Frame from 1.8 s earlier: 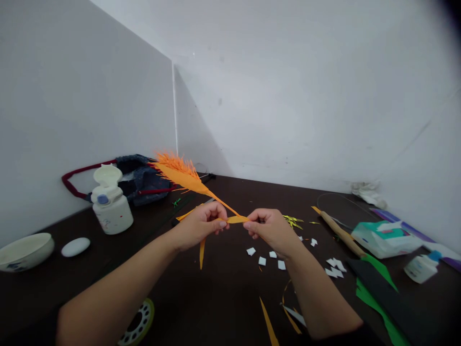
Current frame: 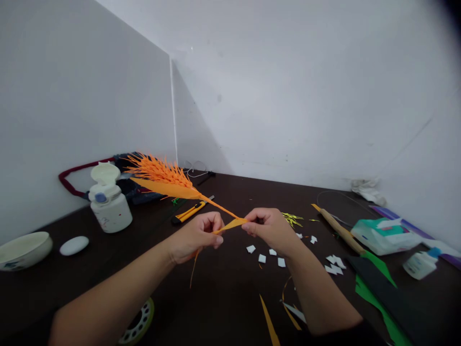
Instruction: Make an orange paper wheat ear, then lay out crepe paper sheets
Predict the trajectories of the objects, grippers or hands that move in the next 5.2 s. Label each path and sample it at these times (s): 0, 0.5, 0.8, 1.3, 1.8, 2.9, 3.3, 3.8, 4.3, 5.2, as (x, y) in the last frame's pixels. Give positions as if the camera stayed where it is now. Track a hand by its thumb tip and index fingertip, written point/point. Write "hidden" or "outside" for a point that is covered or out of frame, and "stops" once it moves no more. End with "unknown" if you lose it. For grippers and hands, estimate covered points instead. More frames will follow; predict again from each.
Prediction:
orange paper wheat ear with stem: (193, 193) (182, 207) (178, 210) (182, 213) (189, 214) (237, 154) (231, 163) (231, 164) (230, 163) (225, 160)
orange paper leaf: (211, 235) (204, 219) (201, 221) (198, 223) (199, 221) (232, 166) (227, 171) (227, 171) (226, 172) (218, 159)
left hand: (224, 242)/(214, 233) (209, 228)/(205, 224) (207, 227)/(203, 223) (196, 227)/(193, 219) (177, 228)/(183, 211) (251, 203)/(249, 202) (246, 201)/(244, 204) (247, 202)/(245, 205) (246, 202)/(243, 207) (242, 198)/(238, 201)
right hand: (244, 226)/(244, 228) (240, 231)/(241, 234) (238, 232)/(239, 236) (242, 232)/(239, 233) (245, 229)/(243, 232) (248, 208)/(247, 208) (251, 207)/(249, 211) (246, 208)/(246, 210) (245, 209)/(245, 212) (242, 212)/(240, 214)

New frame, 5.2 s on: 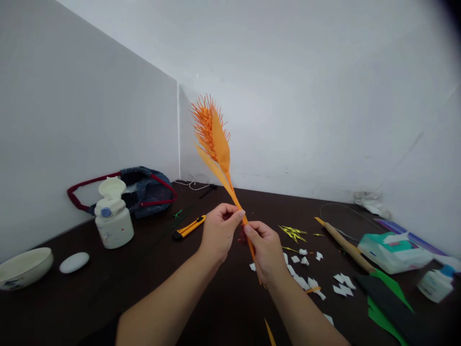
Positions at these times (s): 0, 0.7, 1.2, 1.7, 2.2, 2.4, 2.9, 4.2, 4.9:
orange paper leaf: (220, 175) (223, 176) (221, 177) (217, 175) (219, 178) (222, 174) (233, 168) (220, 171) (221, 172)
right hand: (244, 227)/(242, 228) (248, 224)/(247, 227) (248, 224)/(246, 227) (244, 230)/(244, 230) (245, 229)/(245, 230) (245, 229)/(243, 230) (242, 232)/(239, 232) (243, 231)/(243, 238) (242, 236)/(238, 238)

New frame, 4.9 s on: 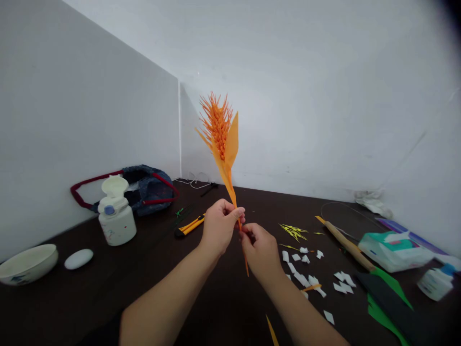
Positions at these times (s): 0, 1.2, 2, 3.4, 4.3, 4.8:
orange paper wheat ear with stem: (228, 173) (276, 195) (289, 193) (221, 171) (229, 182) (218, 172)
orange paper leaf: (223, 170) (279, 196) (300, 215) (213, 162) (223, 168) (211, 166)
left hand: (242, 208)/(235, 214) (264, 238)/(260, 239) (268, 244)/(266, 247) (241, 203)/(235, 205) (243, 207)/(240, 207) (239, 202)/(234, 202)
right hand: (244, 234)/(240, 236) (291, 201)/(288, 197) (335, 208)/(345, 206) (243, 229)/(243, 237) (244, 236)/(248, 244) (245, 227)/(244, 236)

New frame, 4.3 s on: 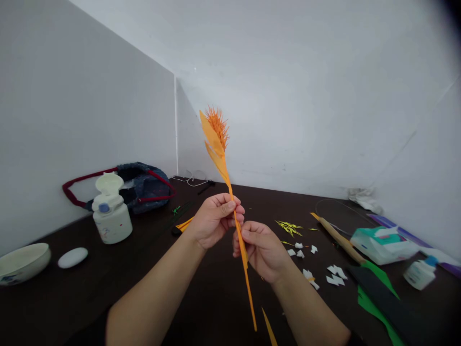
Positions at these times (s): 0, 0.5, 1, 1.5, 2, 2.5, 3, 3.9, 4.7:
orange paper wheat ear with stem: (226, 179) (215, 170) (209, 149) (211, 151) (216, 157) (237, 159) (236, 157) (221, 154) (207, 148)
orange paper leaf: (220, 165) (208, 163) (203, 161) (203, 161) (208, 145) (240, 145) (239, 144) (225, 147) (205, 145)
left hand: (240, 204)/(237, 204) (236, 199)/(231, 199) (237, 200)/(233, 202) (236, 201)/(233, 203) (241, 201)/(237, 202) (250, 213)/(247, 215) (243, 209)/(244, 214) (239, 203)/(234, 207) (231, 196)/(227, 199)
right hand: (241, 232)/(244, 239) (242, 224)/(241, 232) (249, 224)/(243, 231) (247, 224)/(244, 233) (246, 227)/(243, 232) (247, 222)/(247, 228) (242, 223)/(243, 226) (248, 219)/(245, 223) (236, 231)/(237, 235)

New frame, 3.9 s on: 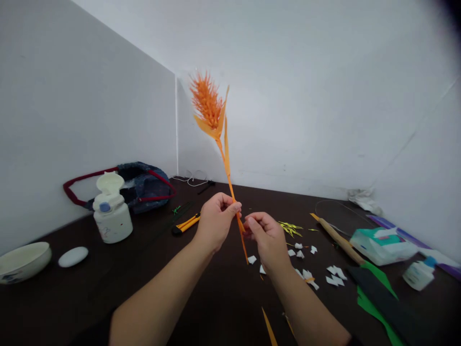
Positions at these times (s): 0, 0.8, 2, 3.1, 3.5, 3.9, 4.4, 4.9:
orange paper wheat ear with stem: (223, 154) (209, 148) (213, 160) (224, 157) (227, 159) (226, 153) (211, 154) (214, 155)
orange paper leaf: (227, 147) (207, 145) (214, 153) (229, 153) (224, 144) (227, 140) (212, 143) (219, 152)
left hand: (240, 203)/(235, 207) (232, 196)/(228, 199) (241, 203)/(235, 208) (242, 208)/(241, 212) (242, 207)/(242, 209) (243, 210)/(244, 212) (240, 205)/(238, 211) (242, 203)/(240, 199)
right hand: (249, 219)/(246, 223) (236, 231)/(238, 235) (246, 220)/(245, 217) (248, 220)/(247, 225) (249, 218)/(249, 226) (246, 219)/(251, 219) (244, 226)/(251, 226) (244, 223)/(246, 226)

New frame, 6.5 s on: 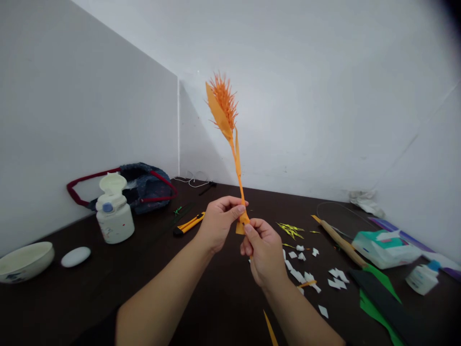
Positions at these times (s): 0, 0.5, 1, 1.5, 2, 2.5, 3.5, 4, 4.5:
orange paper wheat ear with stem: (235, 156) (232, 153) (237, 151) (241, 159) (238, 172) (233, 186) (225, 192) (231, 209) (233, 217)
orange paper leaf: (238, 152) (230, 149) (231, 148) (250, 142) (246, 163) (223, 172) (225, 192) (222, 195) (231, 189)
left hand: (246, 207)/(245, 206) (243, 206)/(242, 204) (244, 207)/(241, 205) (252, 215)/(250, 212) (253, 243)/(245, 242) (245, 246)/(243, 245) (243, 249)/(236, 254) (248, 256)/(241, 262) (247, 260)/(243, 264)
right hand: (247, 223)/(249, 228) (245, 225)/(247, 230) (243, 225)/(242, 234) (247, 237)/(246, 245) (243, 251)/(246, 261) (241, 263)/(238, 273) (238, 269)/(237, 281) stops

